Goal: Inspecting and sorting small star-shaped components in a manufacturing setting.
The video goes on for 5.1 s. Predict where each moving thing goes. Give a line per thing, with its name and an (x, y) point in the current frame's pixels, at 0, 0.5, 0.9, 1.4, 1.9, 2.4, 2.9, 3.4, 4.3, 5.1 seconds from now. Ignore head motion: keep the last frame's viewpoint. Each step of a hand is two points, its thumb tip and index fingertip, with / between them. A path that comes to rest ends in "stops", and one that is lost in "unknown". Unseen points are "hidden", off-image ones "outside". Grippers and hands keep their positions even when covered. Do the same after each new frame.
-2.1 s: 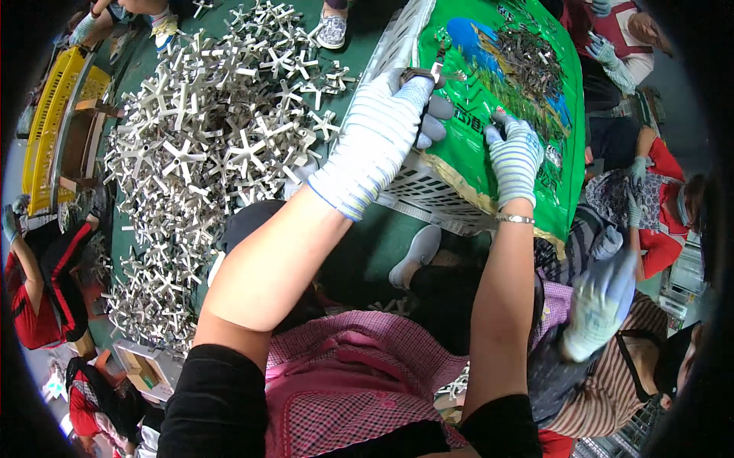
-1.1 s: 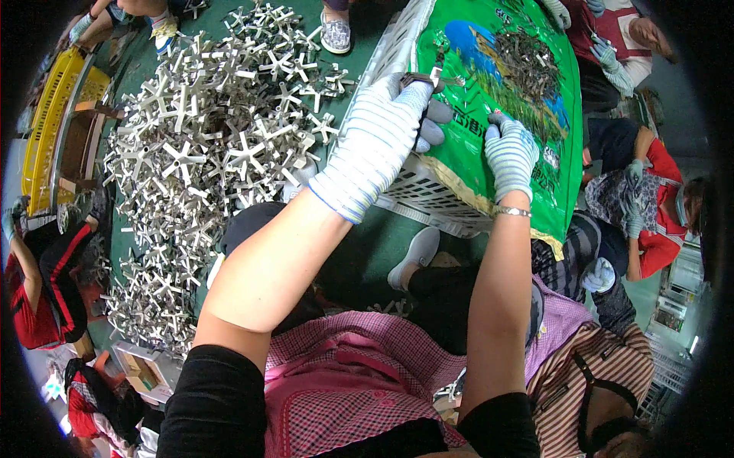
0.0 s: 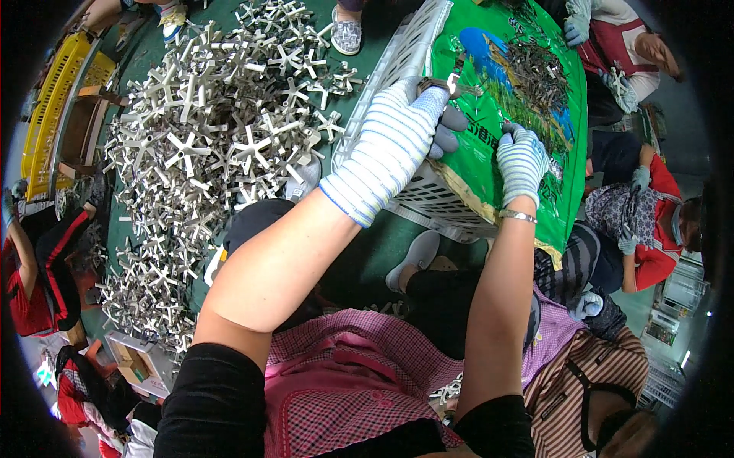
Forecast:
dark metal clip assembly: (437, 86) (438, 88) (437, 87) (441, 89) (446, 93) (445, 94) (464, 114) (484, 142) (476, 154) (456, 125)
left hand: (442, 87)/(455, 93) (442, 90)/(455, 96) (444, 90)/(455, 97) (444, 93)/(454, 99) (454, 98)/(461, 103) (453, 97)/(462, 102) (463, 117)/(468, 120) (481, 147)/(484, 136) (482, 157)/(483, 147) (467, 109)/(469, 108)
right hand: (507, 135)/(509, 128) (499, 126)/(505, 126) (506, 137)/(510, 137) (488, 160)/(496, 162) (499, 174)/(501, 158) (490, 168)/(490, 155) (496, 149)/(500, 141) (498, 141)/(511, 129) (502, 138)/(505, 133) (582, 204)/(585, 197)

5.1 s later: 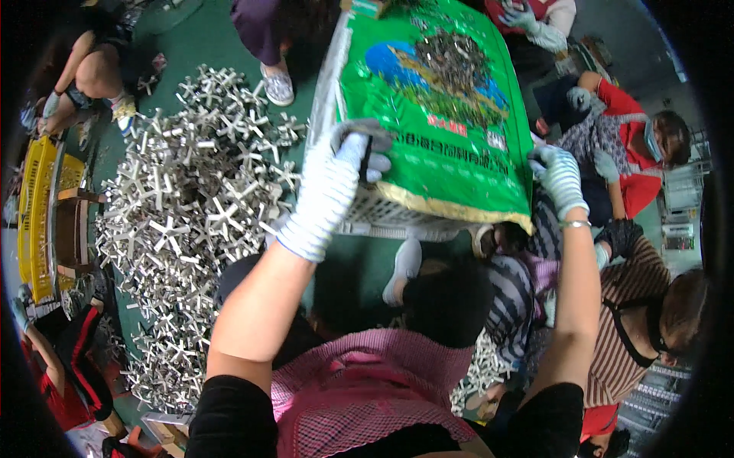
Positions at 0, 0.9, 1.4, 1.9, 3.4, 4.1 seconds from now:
dark metal clip assembly: (365, 147) (335, 159) (345, 161) (348, 163) (340, 162) (323, 144)
small cardboard box of blue parts: (367, 7) (355, 3) (363, 24) (374, 39) (383, 34) (378, 21)
left hand: (366, 131)/(375, 126) (318, 149)/(346, 132) (333, 147)/(354, 138) (333, 146)/(356, 145) (326, 152)/(354, 136) (309, 128)/(326, 123)
right hand: (531, 162)/(532, 154) (379, 18)/(382, 0) (393, 45)/(391, 39) (373, 49)/(375, 26) (385, 24)/(381, 19) (415, 33)/(411, 28)

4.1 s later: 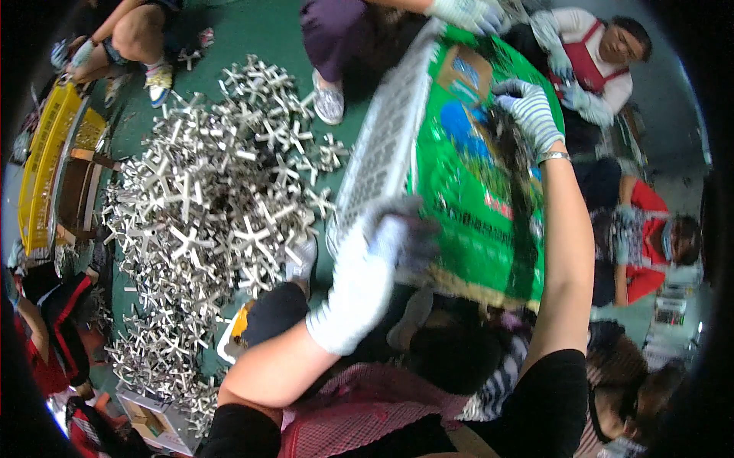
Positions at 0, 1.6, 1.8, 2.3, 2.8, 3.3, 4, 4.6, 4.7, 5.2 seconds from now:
dark metal clip assembly: (407, 235) (467, 251) (466, 249) (465, 248) (459, 268) (434, 216) (440, 240) (457, 245) stops
left hand: (401, 219)/(410, 205) (481, 259)/(477, 265) (478, 258)/(474, 263) (474, 258)/(470, 262) (470, 274)/(470, 271) (446, 230)/(443, 225) (453, 249)/(451, 244) (466, 257)/(471, 251) stops
right hand: (497, 99)/(493, 91) (477, 250)/(473, 238) (479, 249)/(476, 238) (479, 254)/(484, 243) (472, 262)/(474, 252) (523, 247)/(521, 239) (485, 249)/(489, 247) (481, 253)/(479, 244) (480, 251)/(478, 243) (473, 245)/(477, 236)

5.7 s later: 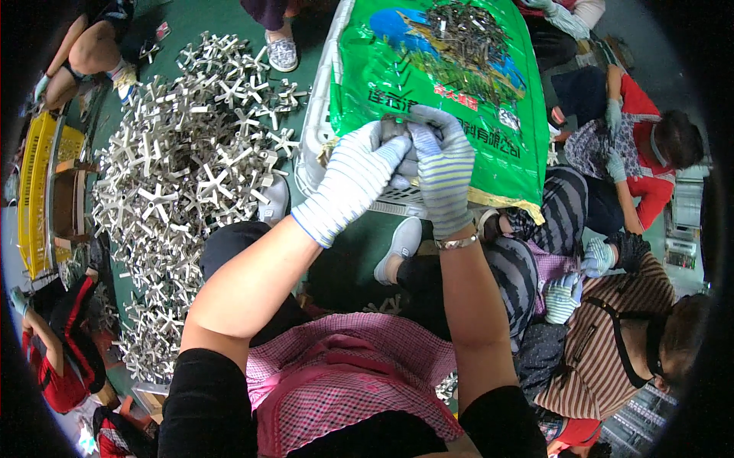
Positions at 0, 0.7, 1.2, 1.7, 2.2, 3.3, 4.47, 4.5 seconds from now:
dark metal clip assembly: (396, 128) (395, 123) (402, 137) (383, 126) (377, 112) hidden (413, 120) (414, 120)
left hand: (407, 137)/(412, 135) (400, 125)/(411, 131) (413, 147)/(419, 156) (398, 131)/(404, 133) (399, 113)/(405, 115) (408, 76)/(413, 80) (425, 125)/(432, 124) (423, 125)/(431, 124)
right hand: (418, 123)/(418, 112) (517, 166)/(518, 155) (411, 142)/(415, 130) (435, 134)/(445, 119) (435, 142)/(447, 139) (471, 119)/(480, 102) (450, 132)/(445, 118) (449, 133)/(444, 118)

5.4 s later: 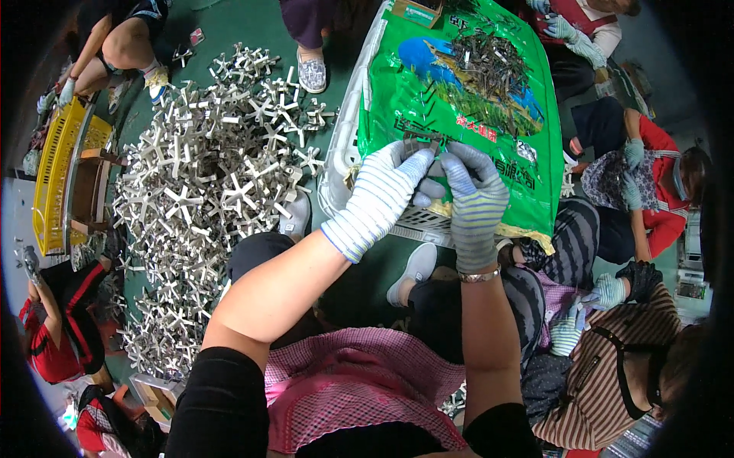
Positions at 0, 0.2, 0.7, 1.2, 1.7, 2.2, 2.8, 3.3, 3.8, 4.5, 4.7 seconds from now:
dark metal clip assembly: (421, 148) (423, 147) (427, 151) (435, 158) (428, 147) (425, 144) hidden hidden hidden (378, 116) (382, 113)
left hand: (429, 148)/(434, 150) (434, 156)/(439, 155) (438, 158)/(443, 161) (441, 166)/(446, 170) (430, 151)/(441, 151) (436, 147)/(445, 151) (442, 166)/(444, 163) (456, 168)/(455, 157) (449, 147)/(455, 141) (384, 125)/(389, 116) (390, 120)/(395, 111)
right hand: (448, 161)/(452, 151) (445, 158)/(448, 152) (447, 157)/(451, 149) (450, 156)/(454, 147) (538, 193)/(539, 184) (526, 195)/(532, 178) (438, 133)/(443, 120) (458, 141)/(464, 127) (458, 127)/(466, 109) (488, 162)/(490, 156) (491, 168)/(495, 162)

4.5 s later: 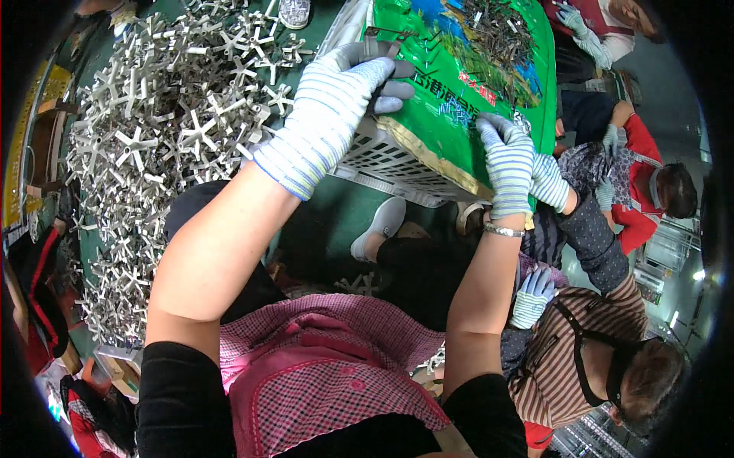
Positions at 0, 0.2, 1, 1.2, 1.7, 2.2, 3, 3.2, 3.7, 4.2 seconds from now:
dark metal clip assembly: (380, 49) (385, 47) (391, 63) (403, 70) (427, 93) (412, 96) (408, 100) (412, 82) (414, 84) (410, 72)
left hand: (388, 60)/(392, 53) (397, 55)/(401, 48) (404, 71)/(408, 71) (412, 84)/(417, 87) (434, 105)/(434, 100) (420, 108)/(421, 102) (418, 106)/(419, 109) (421, 92)/(423, 95) (420, 93)/(425, 96) (413, 82)/(418, 87)
right hand: (484, 122)/(485, 117) (483, 128)/(486, 123) (482, 131)/(486, 128) (467, 111)/(467, 108) (451, 106)/(447, 103) (425, 97)/(431, 100) (461, 94)/(462, 86) (518, 142)/(518, 134) (513, 166)/(515, 158) (519, 148)/(522, 140)

